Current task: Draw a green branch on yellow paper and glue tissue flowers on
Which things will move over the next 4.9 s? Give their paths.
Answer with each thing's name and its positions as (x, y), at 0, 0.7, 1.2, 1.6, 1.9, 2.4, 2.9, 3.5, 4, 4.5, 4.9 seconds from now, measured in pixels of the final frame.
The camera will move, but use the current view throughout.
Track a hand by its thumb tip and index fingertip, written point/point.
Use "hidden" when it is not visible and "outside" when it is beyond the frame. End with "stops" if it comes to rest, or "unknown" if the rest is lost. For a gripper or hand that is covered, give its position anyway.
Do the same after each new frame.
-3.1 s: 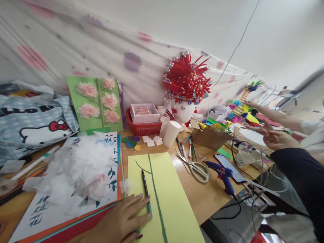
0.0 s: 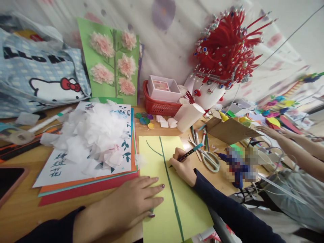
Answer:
black brush pen with teal end: (187, 155) (196, 162) (196, 162) (196, 162) (196, 161) (193, 165) (192, 165) (190, 167) (193, 157) (196, 150) (196, 153)
left hand: (155, 214)/(163, 202) (146, 163)/(146, 159) (146, 145)/(144, 144) (158, 195)/(161, 187) (153, 195)/(162, 193) stops
right hand: (171, 160)/(178, 163) (177, 167)/(186, 170) (178, 166)/(186, 169) (178, 166)/(186, 170) (177, 165)/(185, 169) (175, 168)/(184, 172) (174, 167)/(182, 172) (173, 168)/(181, 174) (177, 159)/(183, 163) (182, 151)/(188, 155) (180, 155)/(186, 159)

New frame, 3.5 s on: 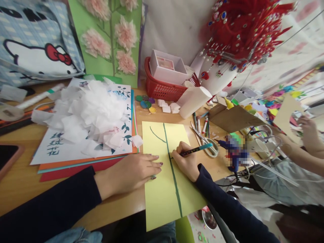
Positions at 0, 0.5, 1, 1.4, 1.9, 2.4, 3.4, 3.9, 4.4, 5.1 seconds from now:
black brush pen with teal end: (192, 151) (195, 142) (199, 135) (199, 138) (198, 136) (197, 137) (195, 145) (193, 151) stops
right hand: (175, 151)/(182, 157) (179, 143)/(185, 147) (184, 136)/(190, 140) (182, 139)/(188, 144) (183, 136)/(188, 140) (182, 137)/(188, 141) (178, 146)/(185, 151) (175, 150)/(183, 157) stops

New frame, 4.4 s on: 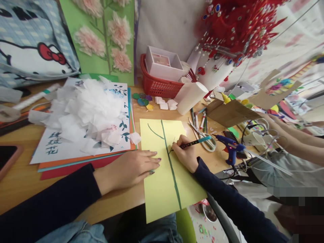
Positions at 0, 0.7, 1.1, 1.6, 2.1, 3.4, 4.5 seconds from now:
black brush pen with teal end: (191, 143) (191, 144) (191, 144) (193, 139) (192, 139) (193, 131) (194, 133)
right hand: (175, 144)/(182, 149) (173, 144)/(181, 150) (173, 145)/(181, 150) (176, 140)/(183, 145) (176, 142)/(182, 146) (179, 134)/(185, 137) (179, 135)/(185, 139)

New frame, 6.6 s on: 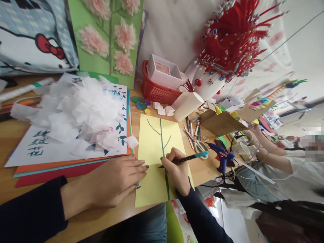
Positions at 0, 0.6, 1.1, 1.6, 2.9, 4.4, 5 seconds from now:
black brush pen with teal end: (184, 159) (170, 147) (166, 147) (167, 149) (188, 162) (179, 158) (170, 150)
yellow paper with green branch drawing: (163, 156) (163, 156) (156, 154) stops
left hand: (136, 181)/(148, 175) (135, 186)/(146, 181) (135, 188)/(144, 184) (134, 187)/(144, 184) (134, 184)/(144, 184) (132, 186)/(143, 184) (133, 187)/(143, 184)
right hand: (162, 159)/(173, 165) (153, 148)/(160, 153) (148, 146)/(156, 152) (150, 150)/(158, 156) (168, 163)/(177, 169) (161, 161)/(169, 166) (153, 155)/(161, 160)

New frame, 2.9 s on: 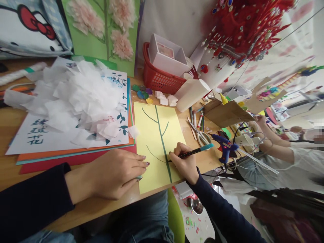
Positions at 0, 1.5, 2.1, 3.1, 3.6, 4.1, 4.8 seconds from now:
black brush pen with teal end: (191, 153) (183, 148) (174, 141) (169, 134) (171, 139) (178, 146) (185, 150)
right hand: (171, 154)/(180, 159) (164, 151)/(172, 156) (156, 145)/(164, 150) (150, 136)/(159, 141) (154, 143)/(162, 147) (159, 148)/(168, 153) (166, 153)/(175, 157)

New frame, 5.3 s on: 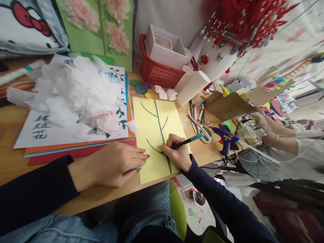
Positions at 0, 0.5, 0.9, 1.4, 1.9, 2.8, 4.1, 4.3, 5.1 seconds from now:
black brush pen with teal end: (184, 142) (185, 142) (184, 143) (187, 143) (187, 143) (181, 135) (171, 129) (171, 130) (174, 131)
right hand: (165, 145)/(173, 150) (165, 145)/(174, 149) (164, 145)/(173, 150) (168, 147)/(177, 151) (167, 144)/(177, 150) (162, 134)/(166, 136) (152, 132)/(166, 135) (152, 132)/(166, 135) (157, 135)/(171, 137)

